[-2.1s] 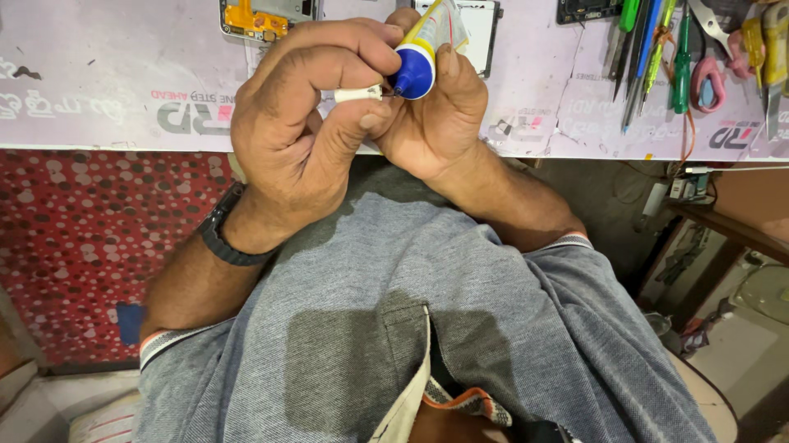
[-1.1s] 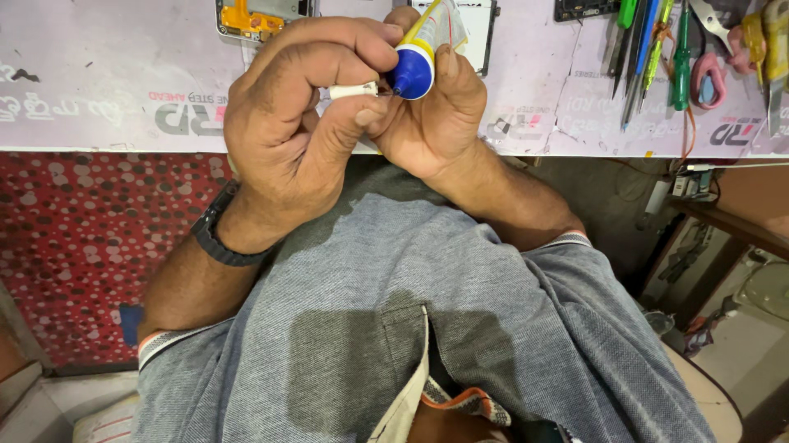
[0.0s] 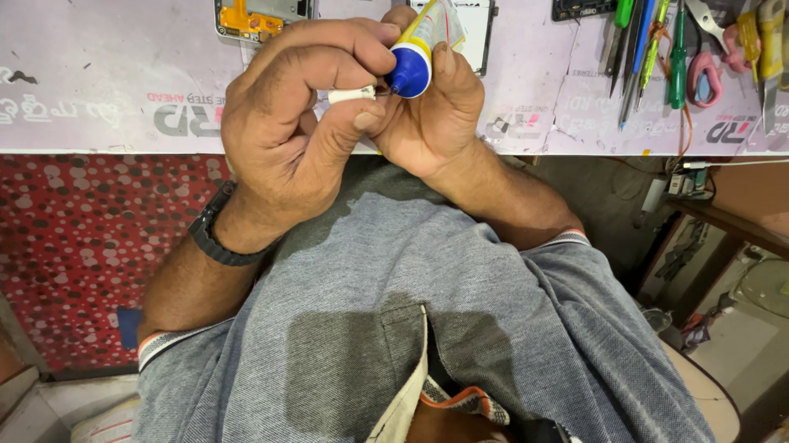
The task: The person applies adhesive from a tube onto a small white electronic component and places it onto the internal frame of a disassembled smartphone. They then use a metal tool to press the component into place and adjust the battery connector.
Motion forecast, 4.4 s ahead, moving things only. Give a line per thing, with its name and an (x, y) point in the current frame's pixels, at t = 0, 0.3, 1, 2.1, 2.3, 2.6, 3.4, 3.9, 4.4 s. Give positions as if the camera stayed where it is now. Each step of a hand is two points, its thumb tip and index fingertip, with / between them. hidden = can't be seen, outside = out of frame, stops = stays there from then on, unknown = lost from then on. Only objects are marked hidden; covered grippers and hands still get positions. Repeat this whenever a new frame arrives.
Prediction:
yellow glue tube with blue nozzle: (430, 33) (430, 32) (432, 30) (428, 36) (429, 31) (426, 38) (406, 34) (382, 35) (381, 37)
small white glue cap: (351, 94) (349, 91) (349, 94) (344, 96) (348, 93) (339, 95) (292, 111) (310, 109) (307, 104)
left hand: (382, 116)/(373, 74) (382, 111)/(370, 74) (383, 105)/(368, 78) (378, 103)/(360, 77) (384, 98)/(360, 72) (359, 100)/(329, 77) (322, 125)/(301, 81) (342, 124)/(319, 86) (336, 119)/(319, 81)
right hand: (450, 51)/(396, 42) (449, 51)/(396, 42) (452, 52)/(399, 40) (445, 56)/(394, 44) (441, 54)/(394, 37) (426, 68)/(385, 34) (410, 63)/(363, 33) (404, 55)/(349, 54) (403, 53)/(344, 51)

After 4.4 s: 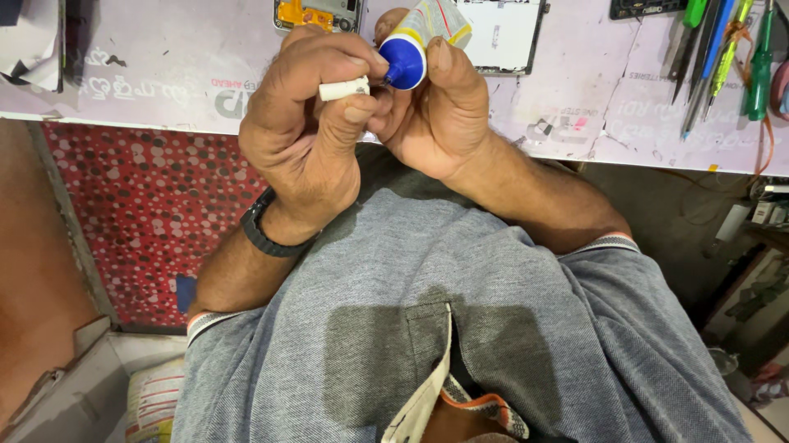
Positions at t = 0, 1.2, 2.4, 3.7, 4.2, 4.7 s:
yellow glue tube with blue nozzle: (428, 28) (462, 32) (495, 79) (505, 29) (571, 13) (612, 54)
small white glue cap: (344, 89) (337, 90) (320, 66) (409, 82) (479, 91) (602, 132)
left hand: (370, 105)/(358, 66) (369, 98)/(344, 68) (341, 77)/(338, 60) (416, 92)/(395, 84) (493, 111)/(452, 92) (528, 143)/(506, 84)
right hand: (449, 45)/(390, 42) (450, 66)/(425, 26) (416, 115)/(460, 46) (455, 79)/(458, 35) (533, 38)/(499, 37) (643, 46)/(617, 48)

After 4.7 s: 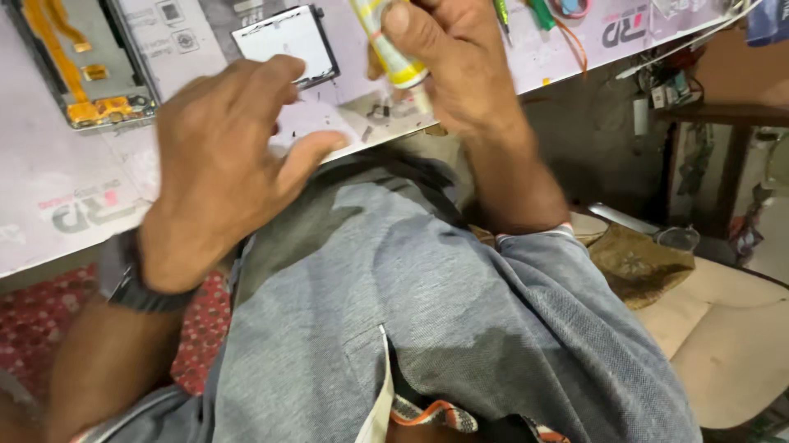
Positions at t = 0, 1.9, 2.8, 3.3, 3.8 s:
yellow glue tube with blue nozzle: (385, 31) outside stops
small white glue cap: (420, 100) (458, 10) stops
flat phone battery: (286, 47) hidden (181, 90) (187, 100) hidden
left hand: (338, 140)/(292, 96) (246, 67)/(197, 49) (191, 109)/(223, 62) (42, 113)/(49, 92) unknown
right hand: (388, 18)/(380, 26) (315, 85)/(258, 7) (236, 77)/(232, 55) (257, 37)/(249, 53) unknown

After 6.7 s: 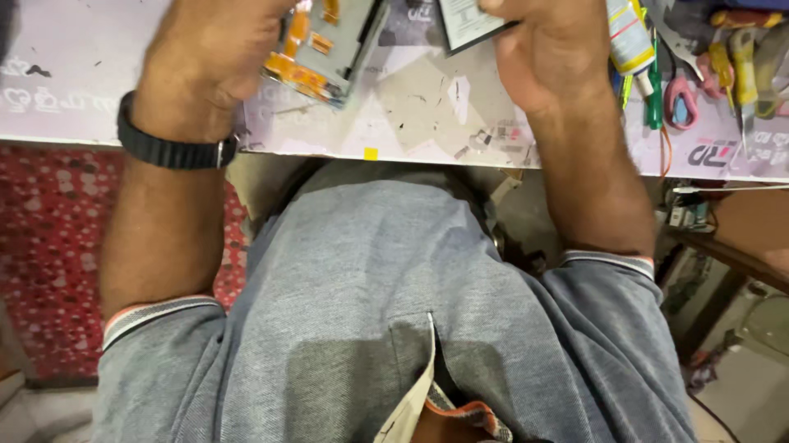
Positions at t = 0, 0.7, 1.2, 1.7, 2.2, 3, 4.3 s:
flat phone battery: hidden (438, 2) outside outside outside (416, 0) (417, 30)
opened smartphone frame with orange flex cable: (323, 37) (418, 13) (422, 4) outside outside outside (435, 29)
left hand: outside outside (397, 21)/outside outside outside (417, 13)/outside outside/(398, 10)

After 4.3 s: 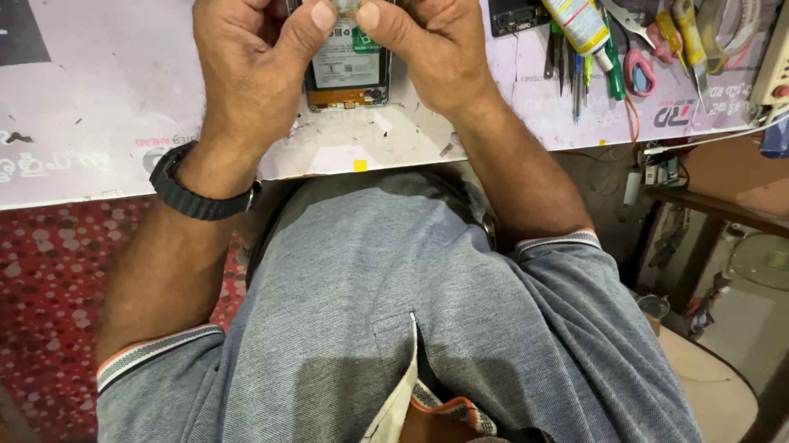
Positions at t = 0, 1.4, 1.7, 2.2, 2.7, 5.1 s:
flat phone battery: (345, 39) (330, 20) (319, 18) (330, 0) (339, 14) (332, 27)
opened smartphone frame with orange flex cable: (346, 39) (330, 28) (314, 23) (326, 9) (335, 18) (333, 41)
left hand: (326, 13)/(323, 23) (327, 30)/(329, 40) outside/(294, 41) (346, 49)/outside (345, 51)/outside (307, 11)/(302, 53)
right hand: (365, 20)/(363, 28) outside/(372, 7) (349, 63)/(380, 35) outside outside unknown

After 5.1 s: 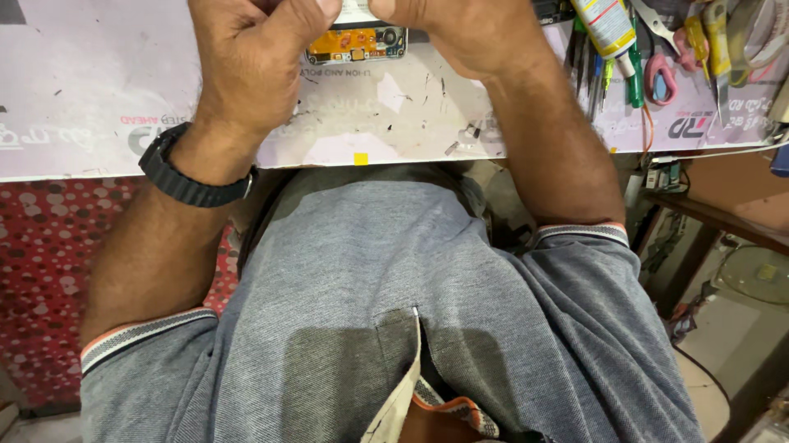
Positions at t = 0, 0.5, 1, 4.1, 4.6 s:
flat phone battery: (354, 7) outside outside (371, 43) (371, 43)
opened smartphone frame with orange flex cable: (354, 22) outside outside (362, 23) (362, 23)
left hand: outside/(319, 33) outside outside outside outside

